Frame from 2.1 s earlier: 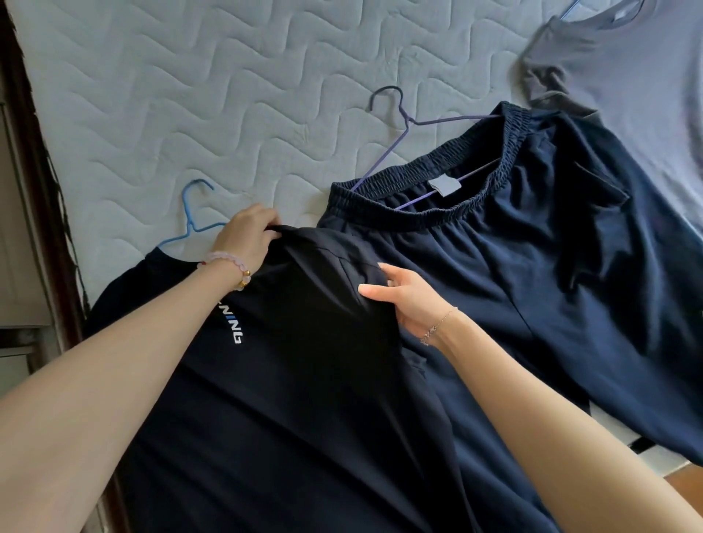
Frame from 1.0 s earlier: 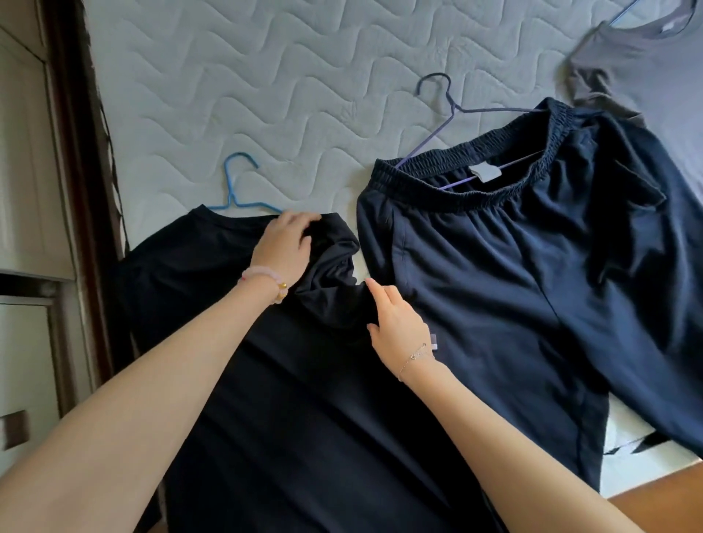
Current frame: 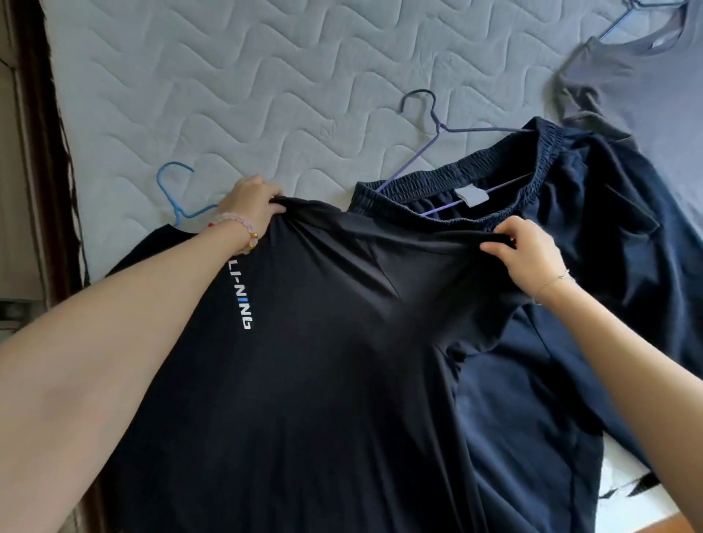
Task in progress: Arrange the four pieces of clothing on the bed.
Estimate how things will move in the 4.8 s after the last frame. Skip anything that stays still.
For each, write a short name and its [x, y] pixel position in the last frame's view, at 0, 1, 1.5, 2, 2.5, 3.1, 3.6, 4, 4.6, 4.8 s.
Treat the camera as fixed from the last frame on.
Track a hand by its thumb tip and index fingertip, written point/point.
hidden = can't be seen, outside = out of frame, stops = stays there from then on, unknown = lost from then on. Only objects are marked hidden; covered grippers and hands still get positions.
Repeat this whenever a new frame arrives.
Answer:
black Li-Ning T-shirt on hanger: [280, 407] [255, 409] [255, 409] [255, 409] [255, 409] [255, 409] [255, 409] [251, 420] [256, 424] [257, 423]
navy printed shorts on hanger: [571, 319] [571, 319] [571, 319] [561, 323] [555, 321] [557, 320] [563, 321] [550, 328] stops
left hand: [283, 203]/[276, 197] [356, 438]/[366, 431] outside outside outside [537, 528]/[518, 493] [518, 498]/[531, 476] outside outside outside
right hand: [481, 242]/[491, 236] [572, 380]/[564, 377] [568, 509]/[564, 504] [589, 504]/[572, 482] [604, 472]/[593, 454] [617, 452]/[610, 446] [619, 450]/[614, 446] [600, 482]/[598, 479] [600, 481]/[597, 474] [596, 481]/[594, 465]

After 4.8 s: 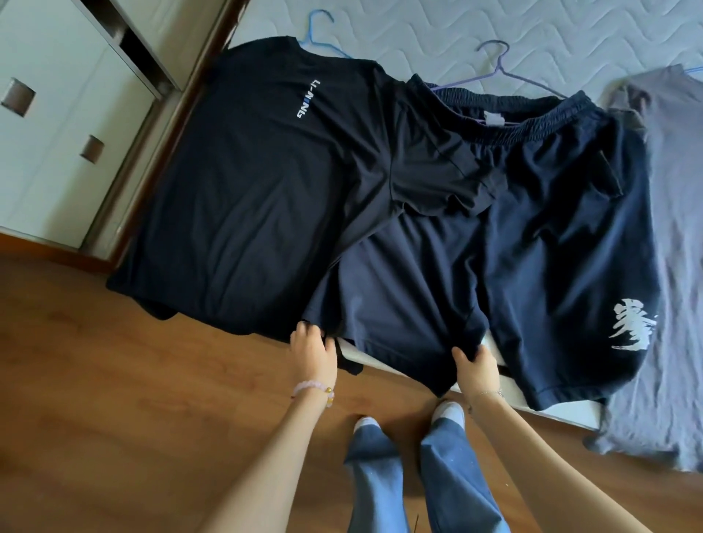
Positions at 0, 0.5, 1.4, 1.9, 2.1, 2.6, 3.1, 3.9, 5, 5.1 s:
black Li-Ning T-shirt on hanger: [264, 187] [257, 190] [423, 124] stops
navy printed shorts on hanger: [494, 242] [494, 245] [488, 245] [490, 249] [492, 248] [464, 249] [452, 241] stops
gray cat-print T-shirt on hanger: [678, 253] [678, 253] [678, 253] [678, 253] [678, 253] [678, 253] [670, 274] [669, 277] [693, 282] [693, 282]
left hand: [324, 331]/[317, 336] [305, 318]/[298, 328] [506, 385]/[496, 371] [512, 352]/[491, 351] [521, 358]/[506, 352] [510, 410]/[510, 406] [602, 424]/[579, 413] [579, 394]/[569, 402] [651, 284]/[648, 278] [651, 267]/[646, 261]
right hand: [455, 347]/[463, 349] [453, 353]/[455, 360] [670, 355]/[668, 328] [670, 298]/[701, 311] [697, 306]/[691, 311] outside outside outside outside outside

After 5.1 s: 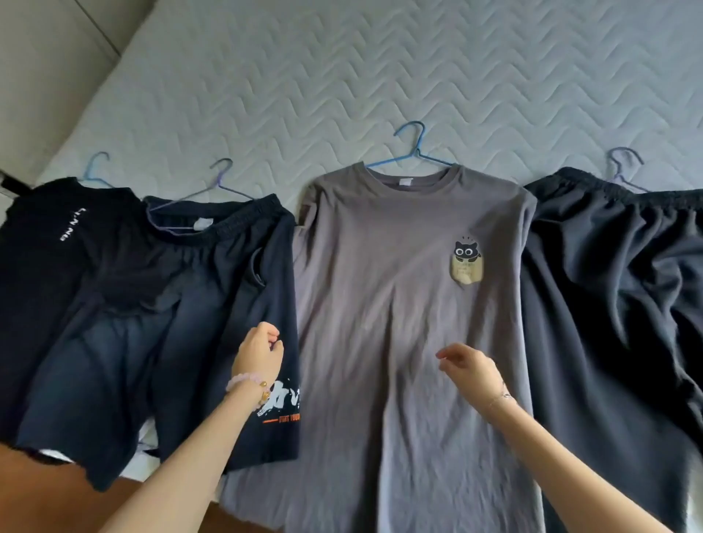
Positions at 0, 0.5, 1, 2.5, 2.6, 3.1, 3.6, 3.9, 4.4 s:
gray cat-print T-shirt on hanger: [406, 346] [406, 346] [418, 298] [400, 279] [401, 281] [400, 287] [396, 286] [394, 290] [392, 308]
left hand: [275, 345]/[277, 338] [295, 223]/[295, 213] [313, 214]/[300, 218] [307, 191]/[314, 177] [303, 198]/[319, 172] [230, 210]/[233, 212] [210, 231]/[218, 226] [229, 236]/[234, 233] [213, 271]/[201, 263]
right hand: [445, 368]/[435, 362] [351, 220]/[343, 219] [319, 190]/[309, 179] [325, 176]/[320, 175] [324, 175]/[319, 172] [322, 181]/[321, 175] [330, 179]/[327, 170] [334, 188]/[325, 169] [385, 210]/[379, 199]

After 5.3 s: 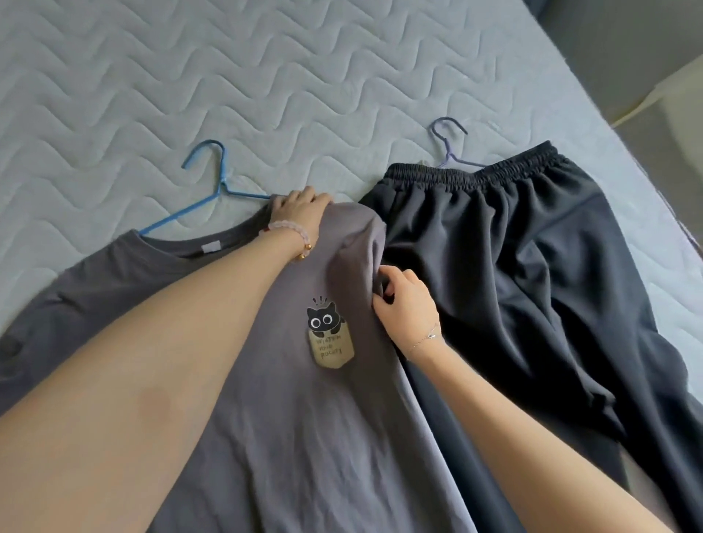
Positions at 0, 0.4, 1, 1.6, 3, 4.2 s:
gray cat-print T-shirt on hanger: [264, 407] [248, 407] [231, 409] [231, 413] [229, 468] [229, 468]
dark long trousers on hanger: [538, 319] [538, 319] [538, 319] [538, 319] [538, 319] [543, 351]
left hand: [309, 221]/[329, 197] [302, 204]/[308, 202] [272, 209]/[283, 210] [261, 207]/[270, 207] outside [666, 469]/[693, 504]
right hand: [376, 290]/[375, 268] [341, 296]/[350, 300] [348, 297]/[368, 262] [406, 246]/[416, 235] outside outside

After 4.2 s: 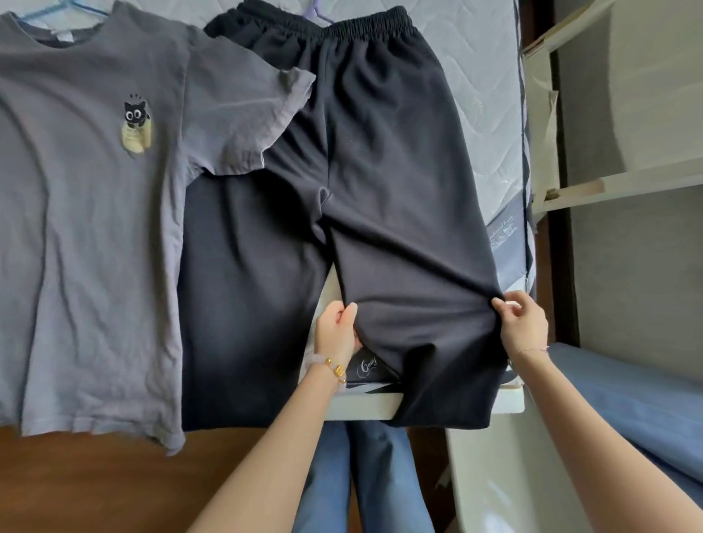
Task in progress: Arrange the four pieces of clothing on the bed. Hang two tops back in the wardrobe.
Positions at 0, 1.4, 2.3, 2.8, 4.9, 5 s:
dark long trousers on hanger: [341, 214] [357, 207] [343, 197] [340, 201] hidden hidden
left hand: [356, 304]/[344, 319] [260, 354]/[269, 347] [198, 328]/[188, 328] [168, 369]/[157, 349] unknown
right hand: [494, 299]/[495, 304] [571, 369]/[572, 365] [283, 360]/[290, 358] [278, 397]/[284, 389] unknown

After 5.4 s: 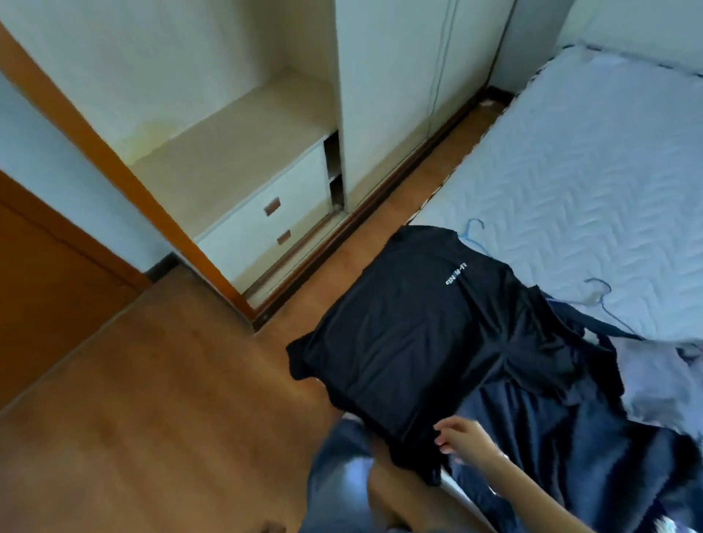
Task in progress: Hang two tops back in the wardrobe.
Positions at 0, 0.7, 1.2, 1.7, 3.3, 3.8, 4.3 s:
black Li-Ning T-shirt on hanger: [406, 330] [406, 330] [415, 321] [419, 320] hidden outside outside

